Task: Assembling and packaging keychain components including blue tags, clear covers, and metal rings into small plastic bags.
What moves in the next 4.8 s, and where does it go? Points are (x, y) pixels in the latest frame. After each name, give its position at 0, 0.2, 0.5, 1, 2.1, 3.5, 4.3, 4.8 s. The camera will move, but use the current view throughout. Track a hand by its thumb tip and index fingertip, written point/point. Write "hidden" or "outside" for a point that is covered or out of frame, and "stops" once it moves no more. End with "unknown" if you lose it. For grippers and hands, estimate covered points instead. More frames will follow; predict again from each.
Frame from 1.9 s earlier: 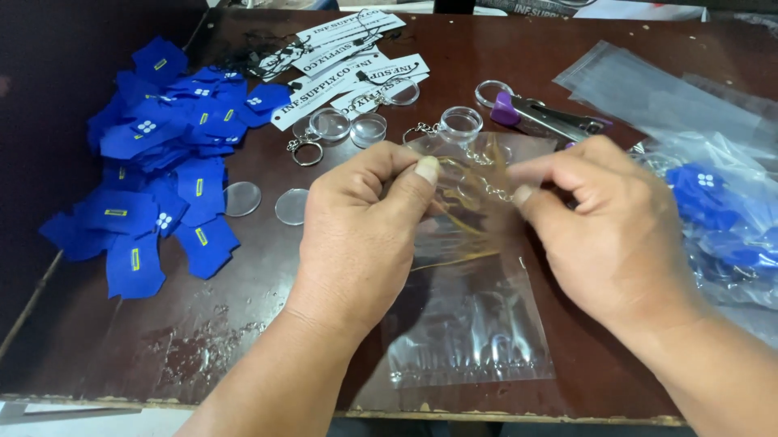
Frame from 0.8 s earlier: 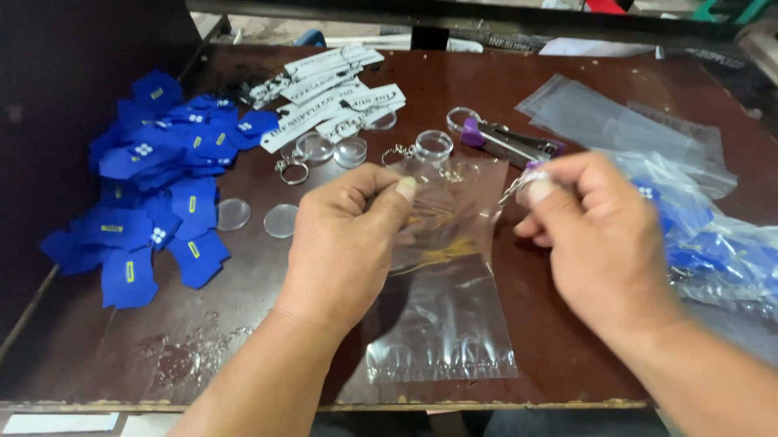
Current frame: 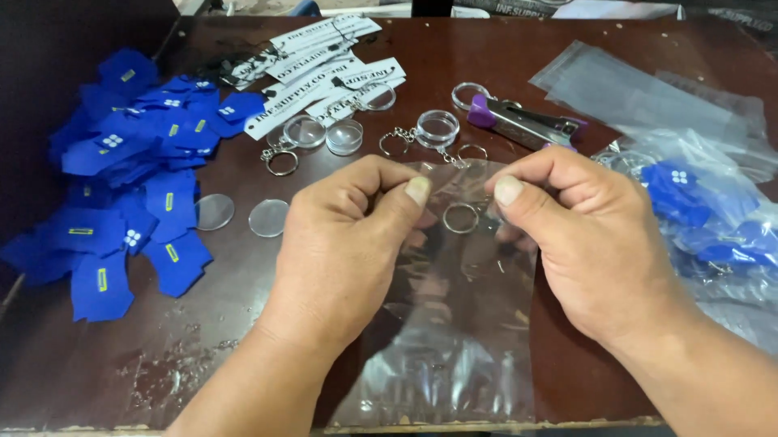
clear plastic bag: (452, 297) (449, 293) (445, 294) (447, 294) (444, 302) (449, 304) (442, 311) (443, 311)
clear round keychain with metal ring: (484, 214) (484, 211) (521, 175) (490, 104) (485, 144) (465, 167) (453, 201) (452, 231)
left hand: (421, 187)/(432, 199) (421, 190)/(425, 204) (414, 189)/(422, 202) (414, 189)/(420, 205) (424, 196)/(432, 202) (426, 189)/(423, 217) (428, 191)/(432, 210) (440, 212)/(438, 197)
right hand: (497, 186)/(484, 194) (507, 189)/(487, 193) (525, 179)/(526, 136) (509, 100)/(513, 88) (504, 126)/(502, 125) (477, 158)/(475, 150) (464, 193)/(451, 180) (465, 213)/(445, 206)

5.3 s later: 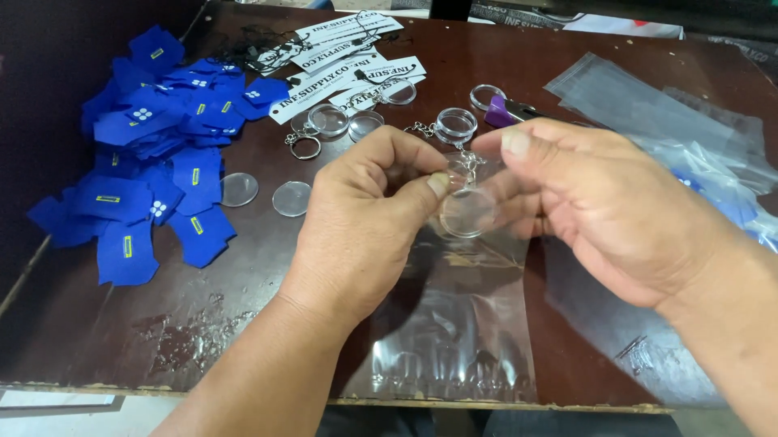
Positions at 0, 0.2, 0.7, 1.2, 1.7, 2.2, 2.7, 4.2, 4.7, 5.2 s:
clear plastic bag: (453, 285) (451, 284) (454, 282) (456, 281) (461, 276) (463, 272) (450, 276) (444, 172) (355, 202) (470, 220)
clear round keychain with metal ring: (467, 204) (468, 205) (478, 193) (490, 177) (496, 181) (484, 216) (481, 252) (431, 242) (381, 289) (465, 301)
left hand: (448, 180)/(446, 178) (450, 187)/(453, 180) (450, 192)/(456, 182) (445, 176)/(448, 177) (445, 185)/(447, 184) (440, 175)/(439, 174) (444, 172)/(435, 172) (427, 148)/(421, 162) (394, 168)/(400, 173) (431, 203)/(445, 209)
right hand: (499, 148)/(470, 152) (483, 163)/(451, 149) (483, 142)/(464, 121) (494, 153)/(495, 97) (497, 154)/(483, 114) (493, 147)/(470, 157) (491, 174)/(477, 171) (531, 164)/(502, 161) (553, 178)/(498, 178) (518, 206)/(484, 188)

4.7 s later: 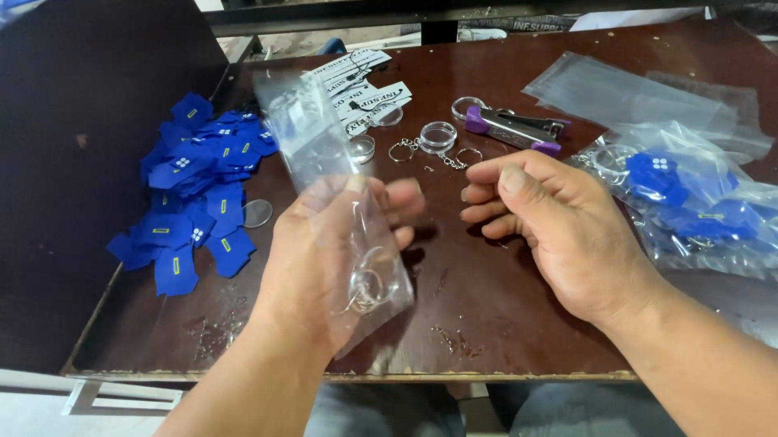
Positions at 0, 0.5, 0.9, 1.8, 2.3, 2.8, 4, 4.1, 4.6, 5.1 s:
clear plastic bag: (340, 212) (442, 218) (441, 243) (452, 260) (475, 291) (466, 297) (433, 263) (429, 251) (429, 248) (430, 230)
clear round keychain with metal ring: (368, 282) (444, 288) (455, 298) (457, 315) (470, 329) (454, 360) (432, 313) (428, 304) (433, 292) (429, 272)
clear round cover disc: (300, 217) (300, 217) (300, 217) (300, 217) (300, 217) (299, 216) (469, 184) (481, 166) (466, 177) (468, 152)
clear round cover disc: (257, 214) (257, 214) (257, 214) (257, 214) (257, 214) (269, 201) (286, 186) stops
left hand: (369, 182)/(375, 185) (404, 207)/(418, 211) (400, 199)/(399, 209) (399, 216)/(406, 227) (422, 254)/(433, 230) (419, 233)/(421, 234) (415, 185)/(414, 199) (404, 183)/(406, 191) (406, 182)/(402, 183) (399, 168)/(400, 164)
right hand: (503, 174)/(466, 180) (481, 202)/(458, 190) (468, 220)/(449, 214) (497, 179)/(479, 159) (307, 212)/(282, 199) (314, 224)/(288, 211) (472, 169)/(465, 174) (486, 158)/(478, 156) (470, 165)/(468, 163) (478, 140)/(479, 136)

